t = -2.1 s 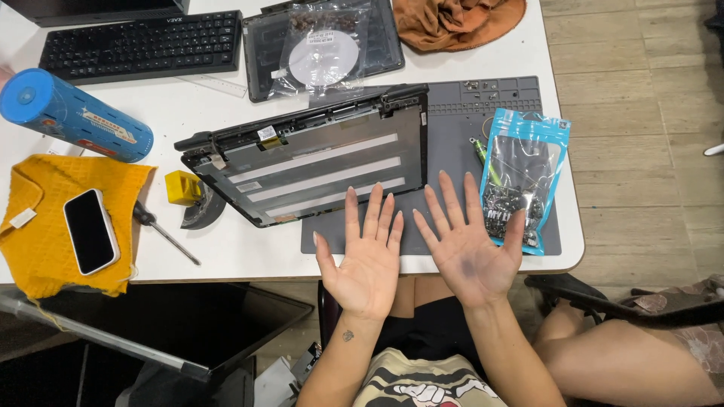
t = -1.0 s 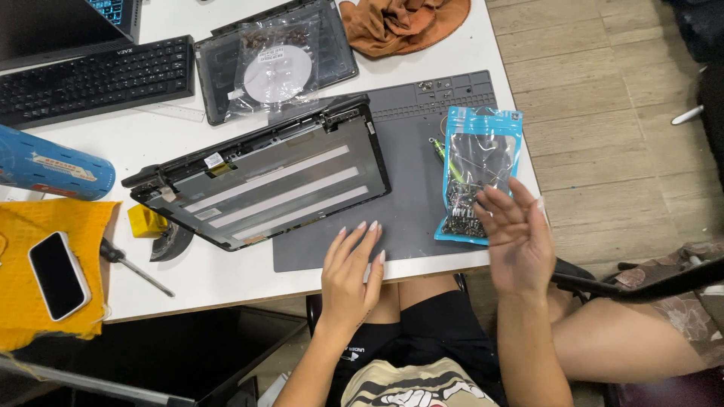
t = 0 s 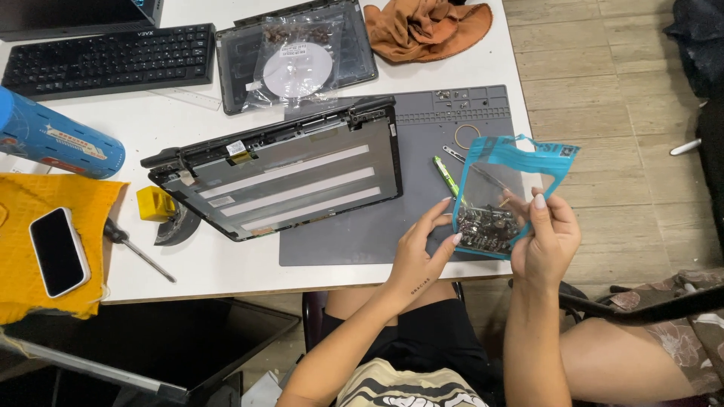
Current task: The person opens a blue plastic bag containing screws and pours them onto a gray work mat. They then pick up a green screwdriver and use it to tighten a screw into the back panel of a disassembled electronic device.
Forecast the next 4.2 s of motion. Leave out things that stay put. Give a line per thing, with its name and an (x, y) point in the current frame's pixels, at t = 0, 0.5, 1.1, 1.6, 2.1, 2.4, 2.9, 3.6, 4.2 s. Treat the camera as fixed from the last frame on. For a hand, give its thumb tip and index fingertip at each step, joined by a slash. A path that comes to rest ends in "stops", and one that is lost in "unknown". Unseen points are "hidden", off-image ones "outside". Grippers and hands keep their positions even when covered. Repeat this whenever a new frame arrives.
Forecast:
blue zip bag of screws: (503, 198) (464, 230) (375, 247) (383, 230) stops
green screwdriver: (448, 181) (448, 181) (448, 181) (448, 181) (460, 176) (472, 169) stops
left hand: (457, 238)/(445, 201) (434, 277)/(433, 251) (336, 256)/(315, 221) (375, 267)/(344, 219) (385, 278)/(351, 220) stops
right hand: (542, 200)/(539, 193) (504, 234)/(499, 228) (416, 270)/(413, 254) (428, 241)/(416, 250) (481, 203)/(488, 201) (463, 202)/(467, 195) (453, 198)/(456, 199) (492, 208)/(485, 200) (443, 227)/(438, 218)

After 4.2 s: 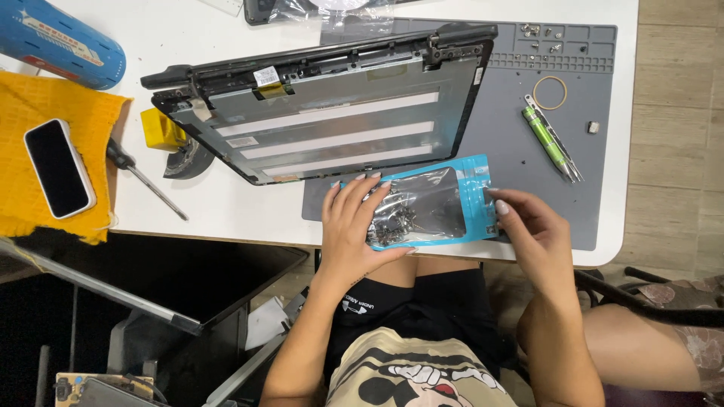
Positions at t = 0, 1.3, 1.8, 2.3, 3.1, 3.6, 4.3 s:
blue zip bag of screws: (429, 206) (414, 210) (411, 216) (414, 218) (413, 217) (414, 220) (408, 226)
left hand: (416, 249)/(390, 183) (357, 222)/(341, 212) (491, 226)/(477, 213) (494, 246)/(476, 223) (492, 221)/(487, 219) (477, 229)/(477, 222) (469, 236)/(465, 239)
right hand: (498, 205)/(493, 192) (492, 213)/(498, 187) (486, 211)/(494, 194) (493, 213)/(506, 201) (493, 224)/(505, 207) (486, 232)/(490, 216) (462, 227)/(463, 218)

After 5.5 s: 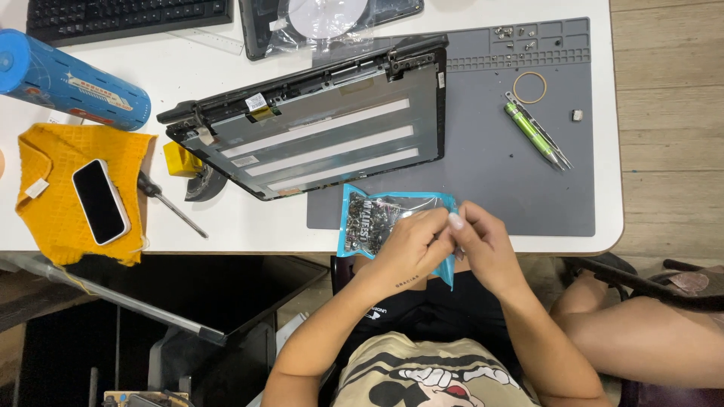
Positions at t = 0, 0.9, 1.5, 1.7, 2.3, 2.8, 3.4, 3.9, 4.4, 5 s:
blue zip bag of screws: (398, 228) (398, 232) (396, 229) (398, 230) (398, 229) (418, 229) (427, 208) (438, 207) (448, 204) (426, 203)
left hand: (457, 227)/(444, 245) (436, 238)/(413, 262) (448, 254)/(414, 261) (442, 239)/(420, 265) (423, 238)/(398, 262) (424, 238)/(399, 260) (453, 209)/(425, 236) (405, 258)/(377, 191) (416, 249)/(396, 178) (391, 248)/(385, 174)
right hand: (452, 215)/(453, 239) (436, 237)/(457, 262) (428, 232)/(443, 263) (425, 236)/(444, 264) (421, 237)/(456, 255) (471, 237)/(493, 237) (452, 248)/(466, 243) (486, 226)/(489, 204) (495, 214)/(480, 204) (480, 224)/(469, 209)

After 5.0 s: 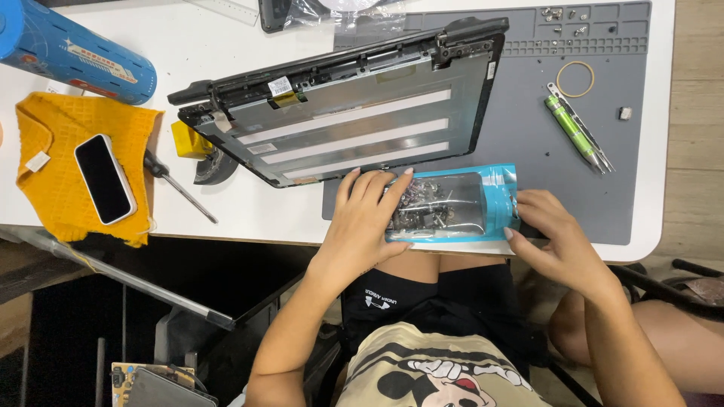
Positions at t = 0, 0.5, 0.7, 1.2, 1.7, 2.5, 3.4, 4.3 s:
blue zip bag of screws: (450, 206) (451, 222) (453, 223) (450, 231) (450, 228) (445, 217) (445, 216) (438, 214)
left hand: (408, 249)/(409, 173) (404, 237)/(408, 179) (422, 243)/(414, 179) (419, 238)/(411, 186) (419, 238)/(416, 185) (415, 232)/(399, 180) (419, 231)/(404, 182) (414, 239)/(397, 191)
right hand: (508, 232)/(496, 214) (477, 254)/(461, 224) (476, 254)/(453, 226) (482, 275)/(450, 251) (444, 265)/(420, 235) (469, 250)/(443, 228) (460, 247)/(439, 224) (483, 250)/(455, 228)

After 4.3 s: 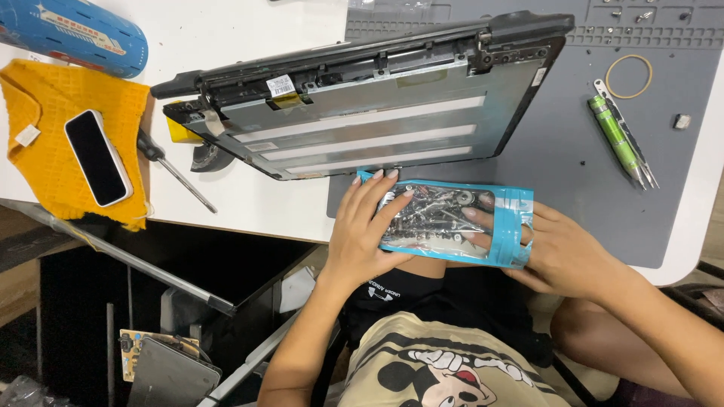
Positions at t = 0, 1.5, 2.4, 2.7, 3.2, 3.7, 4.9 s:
left hand: (424, 247)/(409, 194) (423, 250)/(414, 202) (424, 248)/(415, 204) (425, 248)/(416, 204) (427, 250)/(418, 206) (428, 253)/(420, 204) (412, 243)/(402, 207)
right hand: (498, 264)/(470, 238) (540, 234)/(525, 255) (516, 248)/(483, 237) (507, 245)/(476, 234) (517, 251)/(485, 246) (514, 249)/(475, 231) (529, 256)/(466, 248)

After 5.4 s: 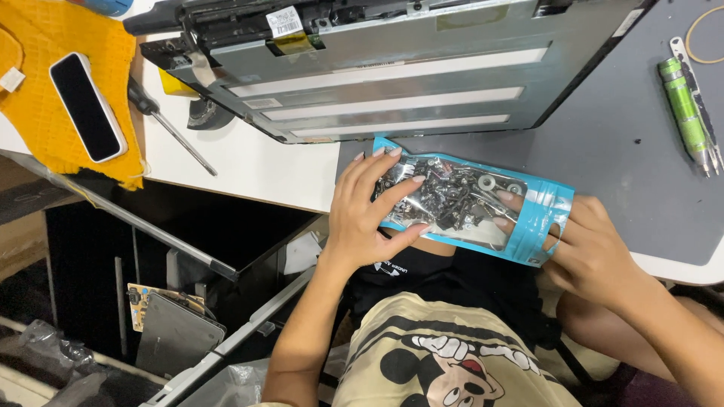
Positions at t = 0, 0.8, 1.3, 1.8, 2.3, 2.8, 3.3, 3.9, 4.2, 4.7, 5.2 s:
left hand: (428, 219)/(420, 180) (428, 220)/(418, 181) (430, 221)/(420, 179) (428, 224)/(420, 181) (429, 225)/(420, 181) (428, 225)/(419, 181) (428, 224)/(419, 181) (428, 225)/(419, 181) (427, 226)/(419, 180) (426, 226)/(418, 180) (435, 242)/(420, 180)
right hand: (547, 235)/(505, 226) (530, 237)/(492, 232) (497, 237)/(485, 228) (508, 237)/(494, 229) (515, 229)/(497, 231) (499, 242)/(493, 205) (503, 239)/(498, 212) (511, 241)/(499, 218) (513, 239)/(500, 204) (528, 230)/(510, 222) (533, 238)/(507, 239)

